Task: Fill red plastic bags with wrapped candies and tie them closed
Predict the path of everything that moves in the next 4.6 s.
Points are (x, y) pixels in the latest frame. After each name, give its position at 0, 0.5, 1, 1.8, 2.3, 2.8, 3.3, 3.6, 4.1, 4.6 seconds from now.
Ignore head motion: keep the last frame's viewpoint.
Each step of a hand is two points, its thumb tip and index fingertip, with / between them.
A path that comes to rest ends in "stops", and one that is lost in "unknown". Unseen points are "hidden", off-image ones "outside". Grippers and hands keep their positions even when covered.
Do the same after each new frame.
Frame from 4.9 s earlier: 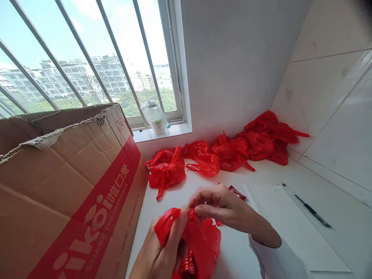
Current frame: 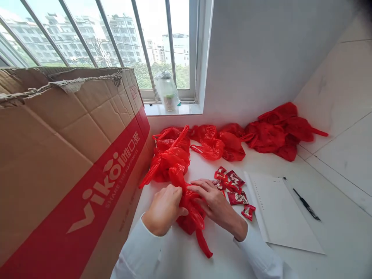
red plastic bag of candies: (189, 209) (186, 206) (185, 205) (192, 209) (193, 198) (193, 201) (193, 201) (197, 203) (186, 201) (191, 215)
left hand: (182, 208)/(181, 202) (175, 193)/(179, 199) (176, 201)/(178, 190) (182, 197)/(184, 196) (192, 182)/(189, 183) (186, 194)/(187, 193) (179, 187)/(182, 187) (191, 200)/(190, 194) (177, 195)/(176, 198) (169, 210)/(171, 205)
right hand: (198, 197)/(188, 191) (198, 196)/(195, 196) (201, 202)/(202, 198) (201, 195)/(209, 203) (212, 189)/(214, 191) (211, 183)/(209, 182) unknown

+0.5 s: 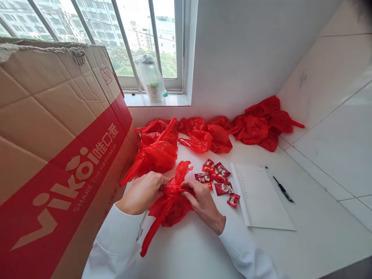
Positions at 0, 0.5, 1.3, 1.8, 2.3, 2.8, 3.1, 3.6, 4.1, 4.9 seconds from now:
red plastic bag of candies: (172, 203) (171, 202) (178, 206) (179, 195) (179, 198) (178, 198) (183, 199) (168, 200) (176, 213) (184, 216)
left hand: (160, 191)/(164, 197) (161, 200)/(163, 188) (168, 194)/(170, 193) (177, 179)/(174, 180) (171, 191)/(172, 190) (163, 185)/(167, 185) (176, 198)/(176, 191) (158, 194)/(157, 198) (149, 212)/(151, 206) (160, 238)/(169, 238)
right hand: (185, 193)/(181, 192) (187, 198)/(188, 194) (188, 191)/(195, 198) (199, 185)/(201, 186) (197, 179)/(196, 178) unknown

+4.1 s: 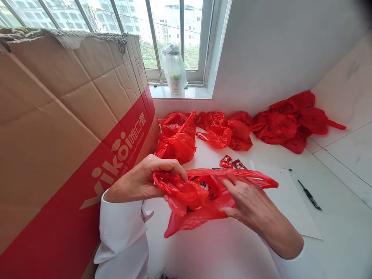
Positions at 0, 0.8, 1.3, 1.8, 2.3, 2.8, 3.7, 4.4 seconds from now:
red plastic bag of candies: (199, 198) (203, 203) (192, 204) (198, 209) (201, 210) (202, 215) (194, 210) (200, 209)
left hand: (180, 193)/(181, 188) (181, 218)/(189, 220) (181, 192)/(195, 174) (180, 197)/(192, 174) (176, 203)/(192, 177) (176, 212)/(194, 181) (172, 204)/(188, 173) (172, 208)/(189, 174)
right hand: (223, 201)/(218, 188) (230, 196)/(227, 180) (209, 187)/(200, 183) (238, 215)/(218, 217) (232, 199)/(215, 195) (224, 204)/(211, 206) (196, 189)/(196, 178) (220, 177)/(215, 180)

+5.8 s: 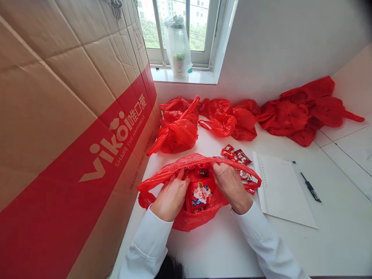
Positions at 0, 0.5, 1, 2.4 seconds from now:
right hand: (216, 170)/(212, 173) (203, 197)/(201, 187) (222, 176)/(217, 178) (226, 173)/(221, 177)

